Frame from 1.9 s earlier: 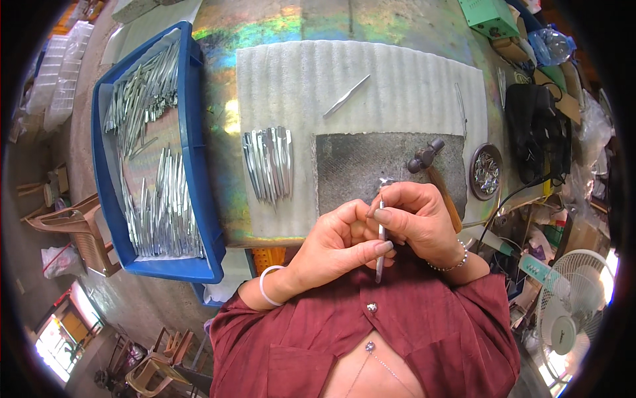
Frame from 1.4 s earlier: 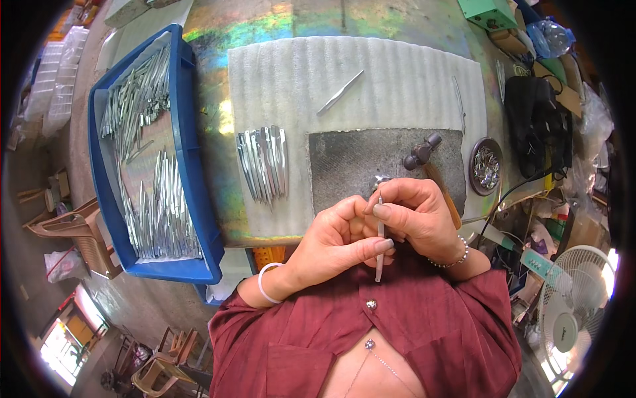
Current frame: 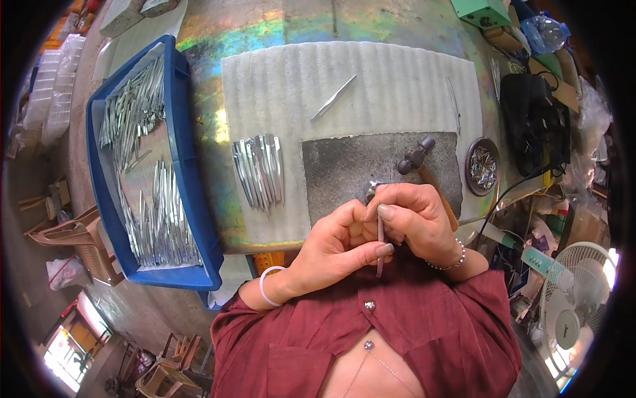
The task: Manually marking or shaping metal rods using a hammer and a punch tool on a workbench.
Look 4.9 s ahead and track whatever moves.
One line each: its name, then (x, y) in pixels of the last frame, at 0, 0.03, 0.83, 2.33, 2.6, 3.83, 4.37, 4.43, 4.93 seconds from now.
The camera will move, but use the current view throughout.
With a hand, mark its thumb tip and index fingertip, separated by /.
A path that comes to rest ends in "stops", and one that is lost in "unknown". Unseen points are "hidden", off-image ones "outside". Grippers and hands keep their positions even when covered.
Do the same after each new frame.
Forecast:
slim silver metal compass piece: (381, 241) (380, 241) (360, 240) (340, 219) (490, 72) hidden hidden hidden hidden
left hand: (383, 248)/(377, 232) (382, 248)/(376, 232) (362, 242)/(367, 216) (345, 226)/(346, 204) (315, 196)/(303, 156) (108, 336)/(83, 300) (318, 94)/(305, 87) (319, 101)/(306, 93) (306, 90)/(289, 62)
right hand: (382, 207)/(370, 216) (382, 207)/(369, 216) (362, 200)/(347, 205) (335, 183)/(327, 181) (507, 103)/(506, 101) (487, 154)/(492, 139) (433, 194)/(438, 165) (435, 194)/(439, 168) (442, 193)/(445, 167)

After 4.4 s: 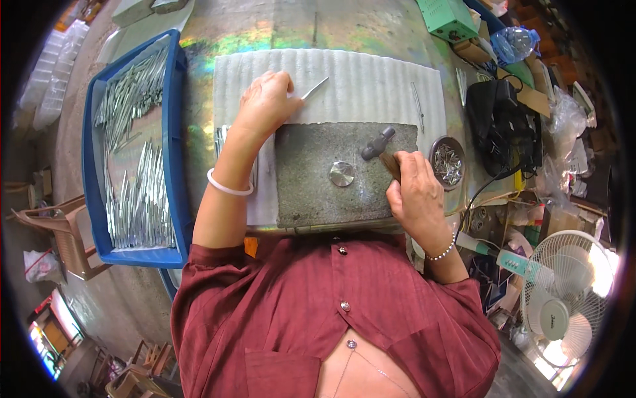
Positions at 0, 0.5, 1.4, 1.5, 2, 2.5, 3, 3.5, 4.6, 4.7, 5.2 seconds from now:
ball-peen hammer with wooden handle: (392, 165) (392, 165) (392, 165) (392, 165) (399, 163) (399, 164) (473, 166) (451, 162) (418, 175) (401, 181) (381, 185)
tapered silver metal rod: (310, 92) (308, 98) (308, 98) (308, 98) (303, 90) (311, 99) (284, 74) (296, 187) (297, 170) (304, 172) (307, 174)
tiny metal pin: hidden hidden hidden hidden hidden hidden hidden hidden (385, 186) (364, 192) (340, 192)
left hand: (296, 98)/(286, 92) (284, 77)/(273, 55) (114, 370)/(78, 323) (129, 379)/(85, 324) (285, 108)/(290, 87) (303, 111)/(295, 101) (266, 85)/(264, 82) (297, 193)/(301, 188) (320, 185)/(326, 177) (322, 184)/(329, 179) (313, 179)/(323, 178)
right hand: (399, 182)/(401, 156) (405, 181)/(407, 156) (562, 244)/(579, 204) (539, 229)/(559, 182) (404, 183)/(407, 145) (406, 178)/(408, 159) (465, 165)/(466, 162) (448, 164)/(455, 163) (398, 178)/(396, 180) (373, 186)/(370, 188) (341, 195)/(349, 188)

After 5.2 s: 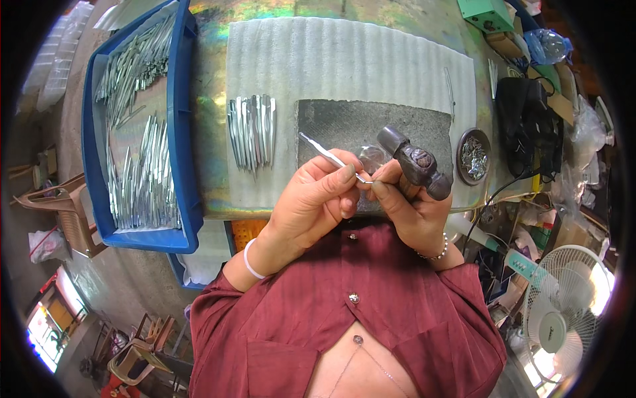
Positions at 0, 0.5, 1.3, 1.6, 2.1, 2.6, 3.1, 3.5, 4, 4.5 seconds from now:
ball-peen hammer with wooden handle: (412, 177) (393, 178) (427, 156) (432, 163) (431, 163) (429, 164) (430, 164) (431, 165) (433, 163) (444, 202)
tapered silver metal rod: (332, 157) (325, 163) (331, 149) (333, 155) (343, 158) (339, 149) (339, 152) (341, 154) (343, 153) (387, 195)
left hand: (340, 165)/(351, 165) (333, 168)/(347, 167) (360, 164)/(363, 161) (357, 166)/(364, 160) (362, 164)/(365, 161) (363, 163)/(364, 161) (363, 162)/(364, 161) (363, 160)/(364, 160) (360, 163)/(366, 160) (365, 185)/(380, 172)
right hand: (370, 185)/(379, 178) (367, 194)/(379, 170) (414, 167)/(414, 138) (412, 176)/(416, 141) (408, 180)/(412, 149) (407, 178)/(410, 151) (408, 178)/(411, 153) (408, 178)/(411, 155) (407, 177)/(413, 155) (403, 214)/(413, 191)

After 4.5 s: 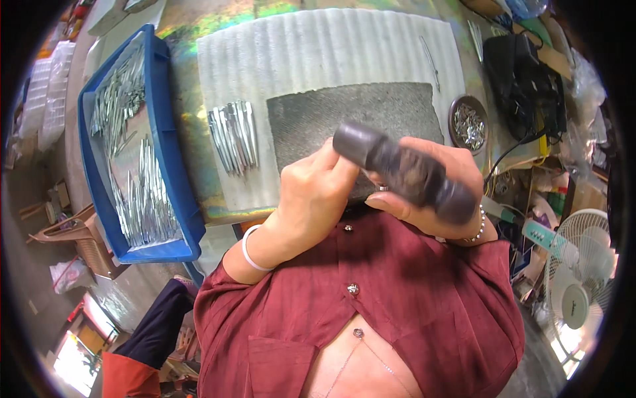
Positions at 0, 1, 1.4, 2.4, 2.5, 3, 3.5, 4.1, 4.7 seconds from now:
ball-peen hammer with wooden handle: (407, 179) (420, 236) (404, 201) (399, 120) (399, 121) (397, 125) stops
tapered silver metal rod: (370, 179) (370, 161) (364, 159) (286, 124) (299, 121) (343, 132) (360, 150) (359, 143) (371, 153)
silver metal compass leg with thumbscrew: (430, 62) (430, 62) (430, 62) (430, 62) (430, 62) (430, 62) (430, 62) (443, 65) (403, 167)
left hand: (347, 171)/(359, 156) (347, 160)/(353, 156) (347, 157)/(351, 154) (310, 129)/(326, 141) (322, 131)/(333, 145) (363, 156)/(365, 153) (378, 182)/(377, 149) (373, 183)/(377, 148) (369, 185)/(372, 156)
right hand: (379, 197)/(381, 171) (446, 234)/(448, 195) (457, 248)/(463, 215) (419, 146)/(416, 110) (420, 148)/(416, 112) (418, 151)/(415, 116) (439, 70)/(443, 57) (442, 61)/(440, 44) (412, 146)/(400, 149)

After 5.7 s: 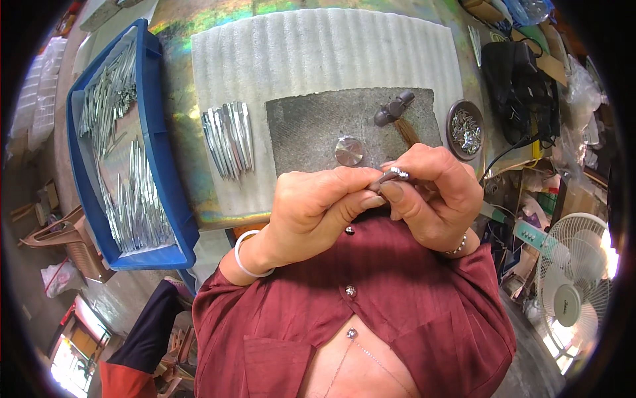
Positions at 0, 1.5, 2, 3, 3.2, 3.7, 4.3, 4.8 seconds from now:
ball-peen hammer with wooden handle: (408, 132) (408, 132) (408, 132) (408, 132) (408, 132) (408, 132) (408, 132) (422, 140)
tapered silver metal rod: (380, 182) (380, 201) (392, 205) (384, 214) (379, 212) (374, 206) (296, 171) (310, 139)
silver metal compass leg with thumbscrew: (396, 174) (376, 211) (389, 211) (383, 221) (379, 219) (376, 210) (429, 57) (424, 54)
left hand: (373, 199)/(379, 176) (390, 174)/(380, 192) (413, 179)/(397, 194) (400, 187)/(386, 203) (392, 184)/(381, 201) (387, 181)/(378, 193) (314, 177)/(308, 169) (341, 155)/(342, 151)
right hand: (381, 187)/(392, 169) (390, 139)/(390, 152) (425, 143)/(418, 156) (408, 152)/(408, 169) (403, 152)/(401, 170) (401, 147)/(397, 159) (419, 28)/(426, 26) (418, 162)/(423, 132)

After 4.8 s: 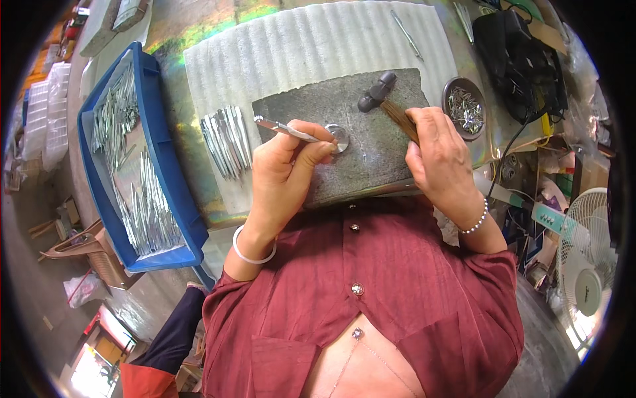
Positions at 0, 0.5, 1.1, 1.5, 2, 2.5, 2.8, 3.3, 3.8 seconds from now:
ball-peen hammer with wooden handle: (399, 117) (403, 123) (395, 131) (369, 162) (393, 169) (408, 189) (448, 200) (394, 91) (392, 36)
tapered silver metal rod: (295, 132) (300, 137) (305, 139) (352, 164) (355, 159) (352, 156) (342, 153) (250, 114) (272, 110)
left hand: (328, 145)/(328, 140) (328, 144)/(328, 140) (326, 145)/(328, 139) (337, 166)/(344, 146) (336, 157)/(343, 148) (334, 154)/(344, 146) (335, 151)/(338, 145) (267, 117)/(288, 121) (292, 117)/(294, 93)
right hand: (413, 146)/(413, 113) (417, 145)/(414, 117) (403, 157)/(402, 129) (365, 173)/(366, 152) (418, 202)/(410, 153) (433, 213)/(433, 177) (449, 211)/(442, 170) (412, 113)/(405, 82) (411, 25)/(411, 11)

